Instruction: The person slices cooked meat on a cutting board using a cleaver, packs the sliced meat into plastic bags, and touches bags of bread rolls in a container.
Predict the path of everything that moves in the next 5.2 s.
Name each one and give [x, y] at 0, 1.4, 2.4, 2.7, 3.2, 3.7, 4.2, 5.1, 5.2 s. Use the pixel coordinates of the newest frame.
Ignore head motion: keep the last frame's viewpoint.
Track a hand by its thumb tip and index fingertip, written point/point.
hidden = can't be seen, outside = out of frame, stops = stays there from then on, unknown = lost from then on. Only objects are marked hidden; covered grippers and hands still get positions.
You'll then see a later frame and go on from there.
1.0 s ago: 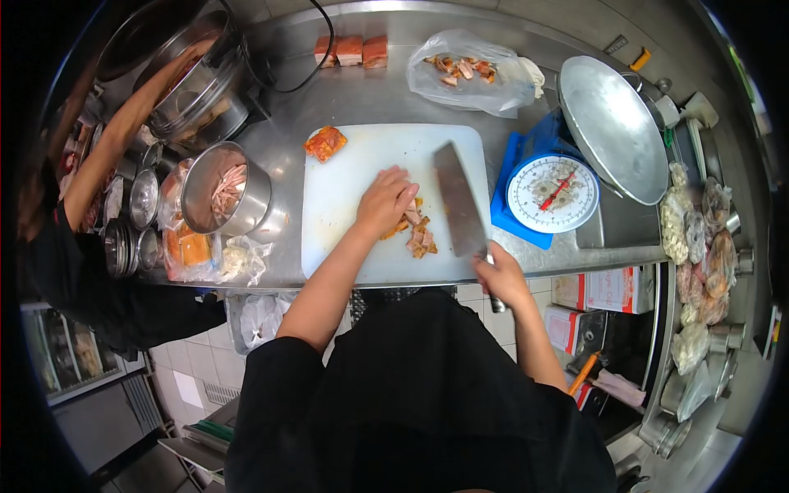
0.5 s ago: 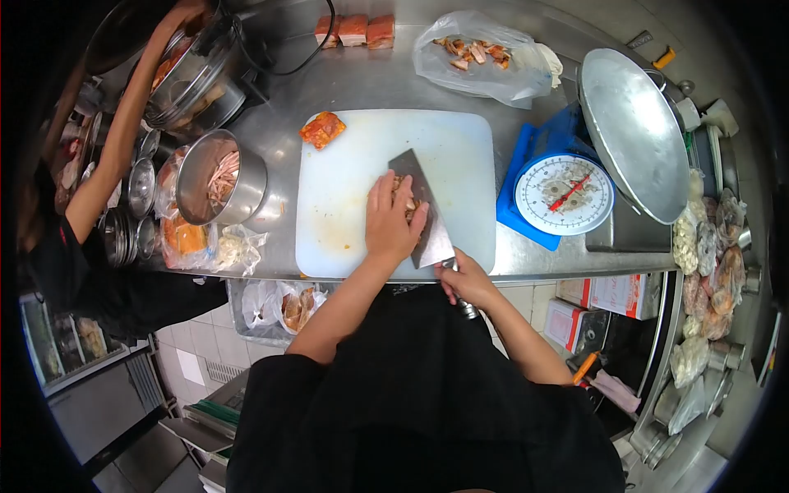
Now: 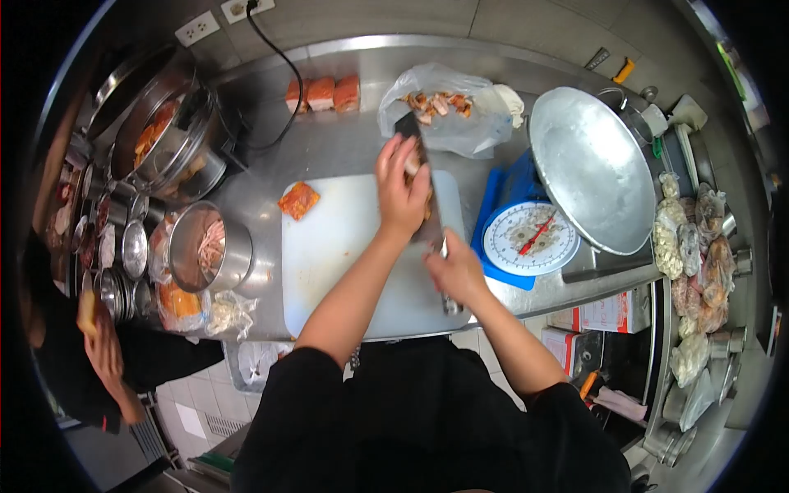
steel cleaver: [425, 197] [392, 279] [433, 255] [413, 257] [416, 256] [416, 256] [416, 256] hidden hidden
bunch of sliced cooked meat: [413, 165] [432, 107] [432, 107] [432, 107] [432, 107] [432, 107] hidden hidden hidden
left hand: [426, 165]/[412, 138] [339, 263]/[327, 249] [244, 318]/[248, 319] [256, 344]/[261, 346] [370, 449]/[374, 453] [316, 425]/[320, 427] [295, 365]/[284, 363] [298, 358]/[290, 349] [297, 362]/[289, 354]
right hand: [426, 251]/[431, 245] [416, 327]/[415, 320] [443, 310]/[450, 296] [409, 292]/[415, 276] [307, 374]/[321, 373] [254, 350]/[255, 347] [265, 338]/[273, 335] [259, 343]/[268, 340] [258, 343]/[267, 340]

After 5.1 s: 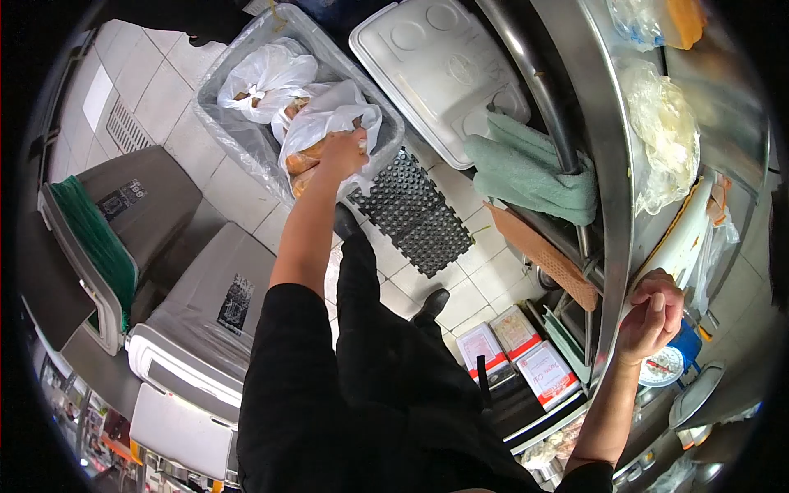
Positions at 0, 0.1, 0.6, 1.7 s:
left hand: [364, 157]/[367, 134] [359, 161]/[361, 140] [368, 144]/[357, 125] [357, 165]/[335, 147]

